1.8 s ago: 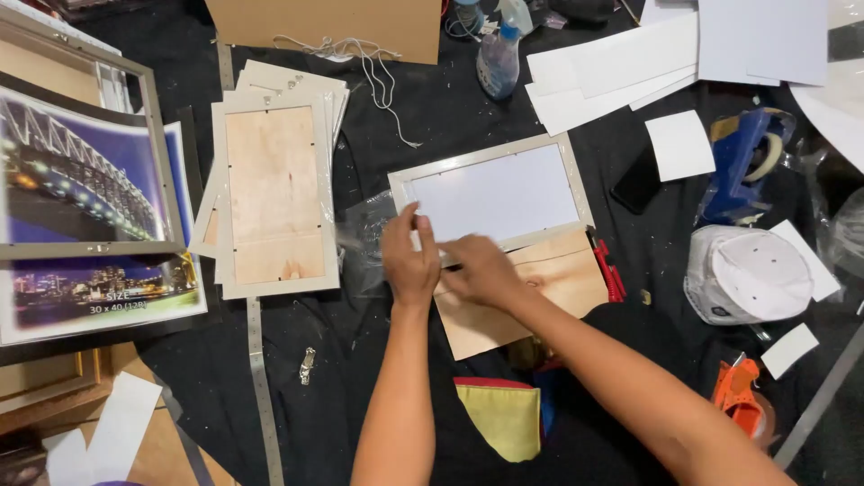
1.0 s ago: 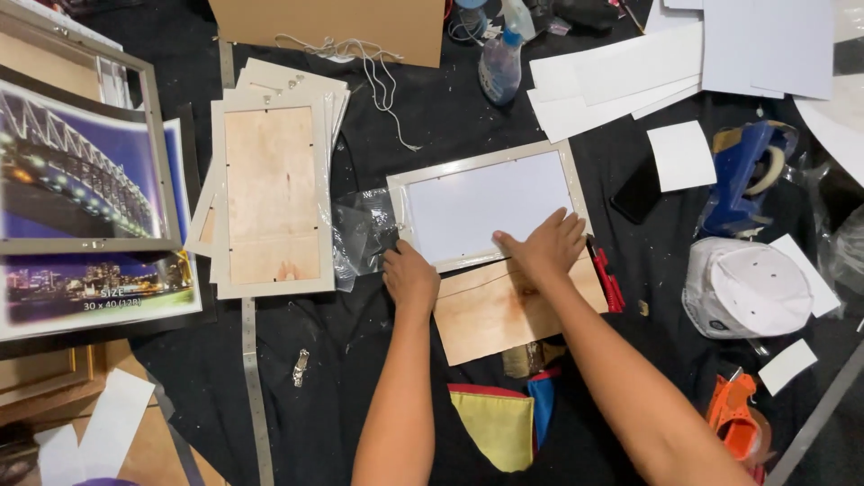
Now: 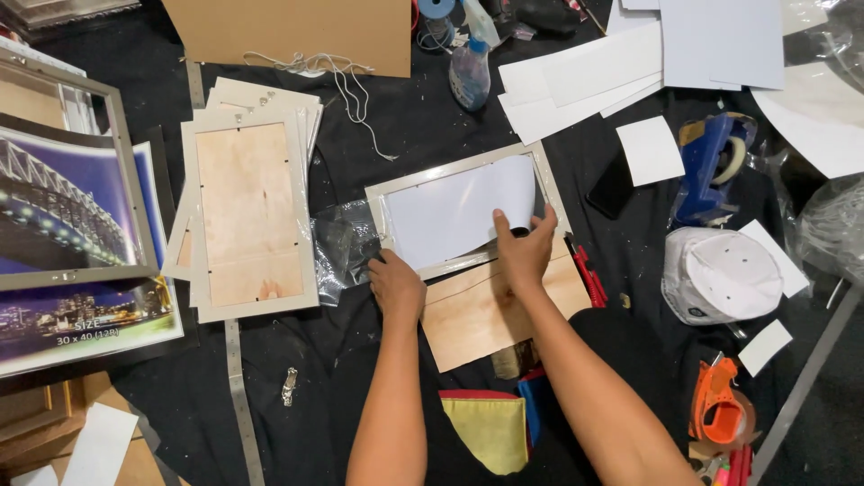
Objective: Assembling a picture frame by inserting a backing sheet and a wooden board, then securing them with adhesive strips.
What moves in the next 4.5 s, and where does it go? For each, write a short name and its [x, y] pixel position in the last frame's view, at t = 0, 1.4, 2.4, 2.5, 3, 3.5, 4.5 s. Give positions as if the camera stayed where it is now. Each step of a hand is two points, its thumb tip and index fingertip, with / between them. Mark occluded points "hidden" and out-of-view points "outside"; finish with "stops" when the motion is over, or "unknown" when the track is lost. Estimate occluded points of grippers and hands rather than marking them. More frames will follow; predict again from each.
pale white backing sheet: [459, 211] [523, 186] [675, 43] stops
left hand: [414, 280]/[383, 256] [406, 281]/[388, 257] [408, 269]/[377, 244] [405, 262]/[370, 237] [396, 267]/[373, 236] [433, 260]/[401, 225] [430, 269]/[383, 239]
right hand: [495, 213]/[547, 207] [604, 187]/[608, 181] [514, 171]/[509, 167] [534, 186]/[531, 176] [581, 232]/[588, 220] [515, 219]/[545, 189] [392, 217]/[411, 191]

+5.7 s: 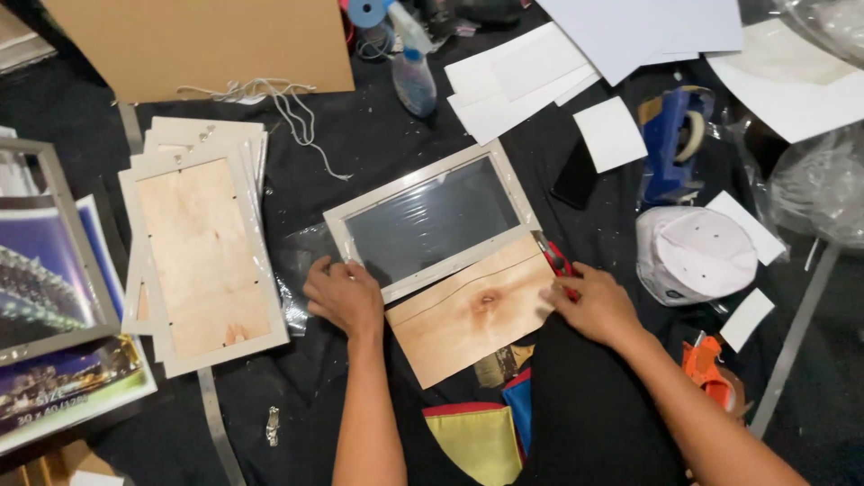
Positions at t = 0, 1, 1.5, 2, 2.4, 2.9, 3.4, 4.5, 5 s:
portrait photo with white back: [790, 81] [848, 108] [769, 171] [442, 220] [440, 218] [431, 218] [438, 227] [426, 225] [426, 225]
narrow white paper strip: [747, 319] [747, 319] [747, 319] [747, 319] [747, 319] [747, 319] [747, 319] [564, 245] [449, 235]
left hand: [350, 267]/[348, 274] [366, 254]/[329, 241] [345, 267]/[329, 256] [306, 255]/[363, 245] [370, 264]/[346, 262] [384, 275]/[356, 263] [370, 280]/[338, 286] [497, 267]/[486, 247] [432, 244]/[437, 235]
right hand: [549, 295]/[555, 285] outside [756, 308]/[719, 284] [533, 211]/[536, 200] [517, 212]/[519, 204] [519, 207]/[527, 203] [526, 221]/[538, 219] [572, 249]/[566, 249] [483, 223]/[472, 238]

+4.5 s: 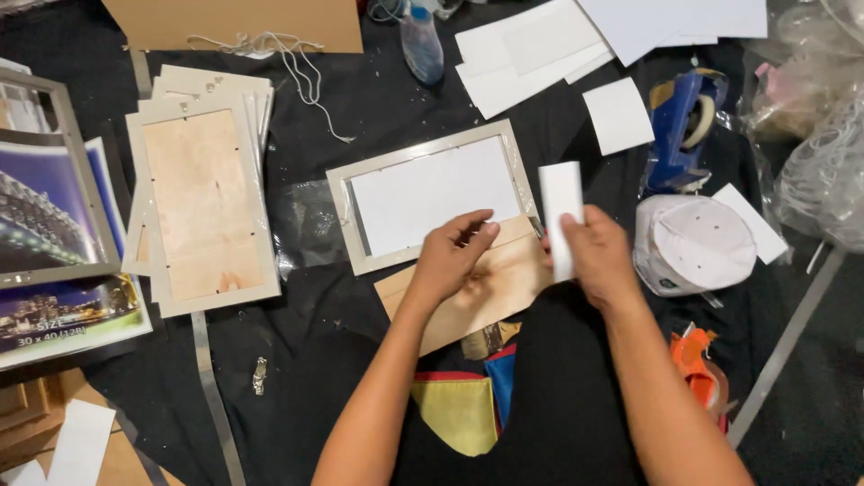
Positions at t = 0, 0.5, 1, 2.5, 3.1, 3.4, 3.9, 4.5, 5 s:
narrow white paper strip: [562, 219] [446, 197] [458, 194] [522, 166] [489, 240] [483, 258] [550, 215] [569, 145] [552, 159]
left hand: [490, 228]/[482, 210] [429, 204]/[435, 195] [440, 202]/[440, 181] [466, 226]/[438, 197] [445, 225]/[408, 202] [446, 226]/[407, 202] [500, 277]/[491, 240] [482, 253]/[458, 215] [458, 238]/[421, 207]
right hand: [568, 220]/[563, 221] [482, 187]/[470, 204] [470, 206]/[471, 196] [530, 170]/[530, 169] [501, 229]/[502, 239] [491, 250]/[497, 242] [566, 217]/[561, 221] [576, 156]/[572, 157] [553, 180]/[547, 173]

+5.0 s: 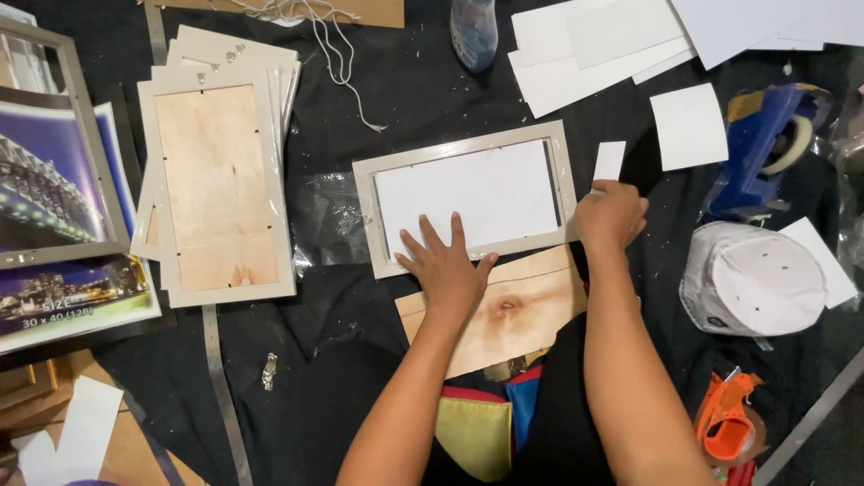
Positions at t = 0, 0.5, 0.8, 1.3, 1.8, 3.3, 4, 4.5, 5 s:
narrow white paper strip: [606, 175] [608, 172] [608, 172] [604, 180] [585, 163] [583, 170] [585, 172] [537, 176] [535, 177]
left hand: [494, 259]/[455, 219] [490, 262]/[453, 221] [490, 262]/[453, 222] [491, 265]/[455, 221] [499, 276]/[468, 227] [482, 261]/[437, 219] stops
right hand: [603, 198]/[597, 189] [594, 208]/[575, 199] [577, 225]/[551, 202] [601, 224]/[625, 209] [578, 199]/[602, 185] [554, 202]/[610, 188] [586, 207]/[609, 198] [556, 196]/[566, 195] [554, 203]/[585, 202]

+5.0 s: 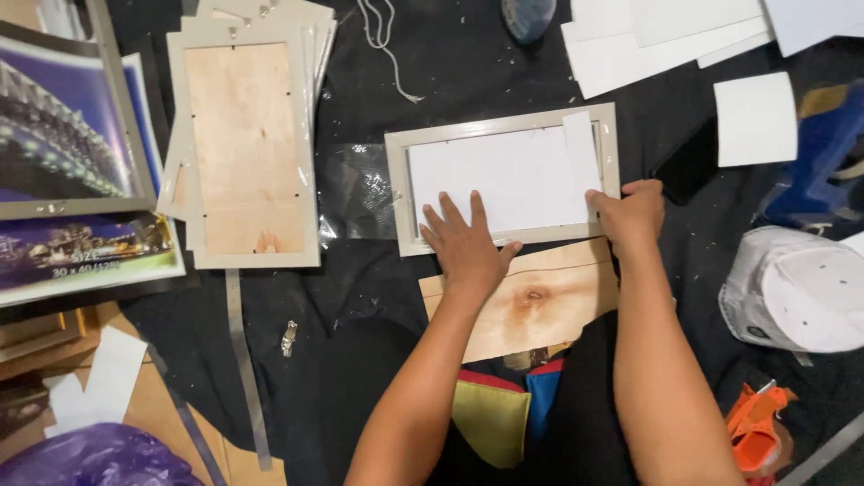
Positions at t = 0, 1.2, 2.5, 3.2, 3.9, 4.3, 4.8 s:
piece of clear tape: hidden hidden hidden [821, 225] [589, 189] [584, 192] [586, 199]
right hand: [596, 191]/[630, 192] [593, 186]/[623, 191] [844, 193]/[835, 201] [847, 234]/[839, 231] [594, 174]/[612, 160] [585, 170]/[604, 161] [587, 173]/[622, 170]

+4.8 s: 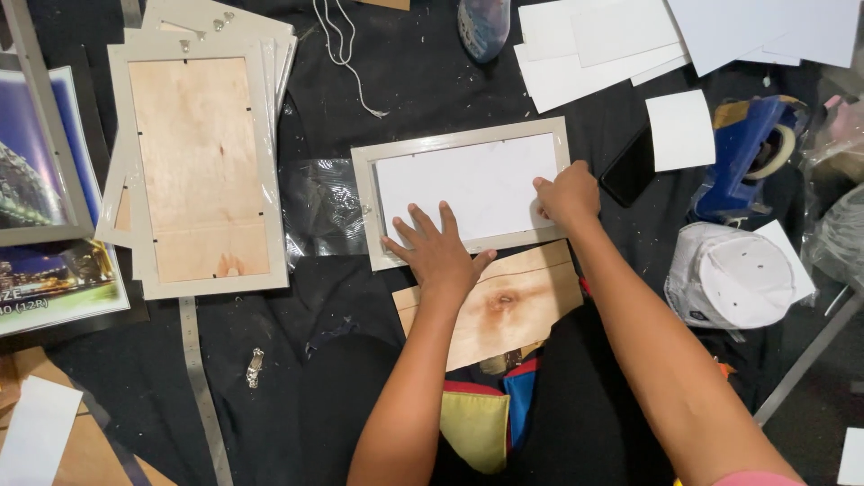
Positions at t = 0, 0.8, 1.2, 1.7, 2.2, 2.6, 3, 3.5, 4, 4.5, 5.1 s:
piece of clear tape: hidden hidden hidden [753, 210] [750, 215] [536, 169] [532, 166] [534, 160] hidden hidden hidden
right hand: [541, 182]/[571, 179] [548, 186]/[573, 190] [797, 194]/[792, 186] [768, 204]/[764, 209] [753, 222]/[749, 225] [538, 146]/[554, 134] [534, 147]/[552, 139] [534, 150]/[564, 148] [565, 132]/[578, 148] [759, 192]/[756, 200] [742, 220]/[740, 216]

